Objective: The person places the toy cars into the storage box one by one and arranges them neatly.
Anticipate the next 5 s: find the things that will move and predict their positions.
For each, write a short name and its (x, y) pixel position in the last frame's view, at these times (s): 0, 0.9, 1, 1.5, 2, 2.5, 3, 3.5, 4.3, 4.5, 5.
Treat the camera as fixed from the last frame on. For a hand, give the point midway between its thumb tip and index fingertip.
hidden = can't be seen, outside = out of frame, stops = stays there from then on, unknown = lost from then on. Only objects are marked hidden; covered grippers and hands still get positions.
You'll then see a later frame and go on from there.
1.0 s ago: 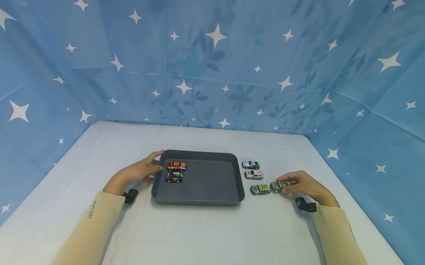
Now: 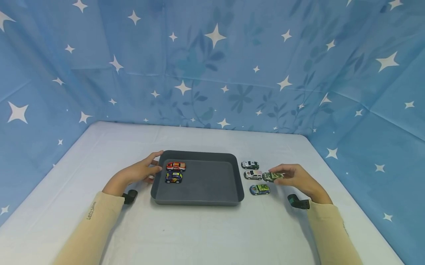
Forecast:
green camouflage toy car: (273, 177) (261, 172) (259, 172) (252, 174) (246, 176) (238, 177) (231, 178) (224, 179) (211, 184) (209, 185) (199, 188)
right hand: (276, 177) (263, 173) (262, 173) (255, 174) (248, 176) (240, 178) (233, 178) (226, 180) (213, 185) (210, 185) (201, 189)

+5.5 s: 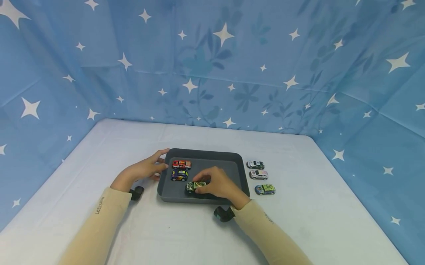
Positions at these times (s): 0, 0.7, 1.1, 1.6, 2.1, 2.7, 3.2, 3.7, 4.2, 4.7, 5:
green camouflage toy car: (196, 188) (188, 188) (183, 188) (178, 188) stops
right hand: (197, 188) (188, 188) (182, 188) (177, 188) (178, 188) (186, 180) (206, 163) (228, 154) (242, 154) (253, 154) (257, 155)

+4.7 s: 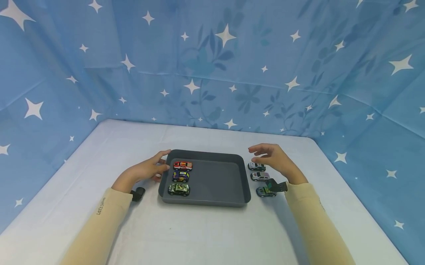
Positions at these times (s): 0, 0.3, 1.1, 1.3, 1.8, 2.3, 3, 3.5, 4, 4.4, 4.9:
white and dark green toy car: (257, 166) (257, 166) (257, 166) (257, 166) (257, 167) (257, 166) (258, 162) (257, 160) (250, 158) (244, 157) (236, 157)
right hand: (254, 155) (258, 156) (262, 163) (263, 164) (262, 167) (262, 167) (263, 162) (262, 161) (254, 160) (248, 159) (240, 158)

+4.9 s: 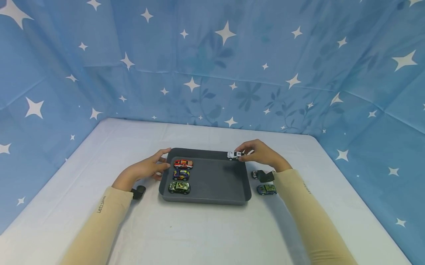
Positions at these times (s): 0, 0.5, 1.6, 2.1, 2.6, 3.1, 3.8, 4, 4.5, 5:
white and dark green toy car: (236, 155) (225, 156) (211, 162) (209, 165) stops
right hand: (240, 156) (230, 157) (214, 163) (213, 164) (213, 165) (216, 162) (228, 159) (234, 157) (247, 156) (262, 157)

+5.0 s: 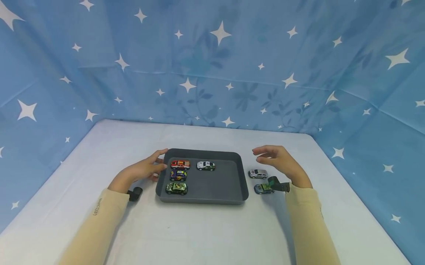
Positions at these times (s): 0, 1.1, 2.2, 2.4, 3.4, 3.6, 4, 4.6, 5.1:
white and pink toy car: (258, 174) (258, 174) (258, 169) (257, 167) (243, 166) (238, 167) (230, 169) (220, 171) (213, 173)
right hand: (259, 157) (263, 175) (263, 171) (261, 168) (248, 167) (243, 168) (236, 170) (225, 171) (217, 174)

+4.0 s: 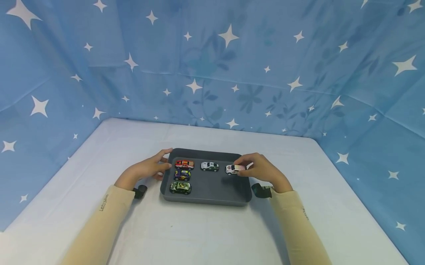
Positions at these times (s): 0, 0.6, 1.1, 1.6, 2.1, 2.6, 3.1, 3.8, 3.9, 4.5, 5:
white and pink toy car: (235, 169) (225, 171) (217, 173) (212, 175) stops
right hand: (239, 171) (228, 172) (221, 175) (216, 176) (214, 177) (215, 177) (216, 174) (226, 170) (228, 169) (240, 168) (250, 172)

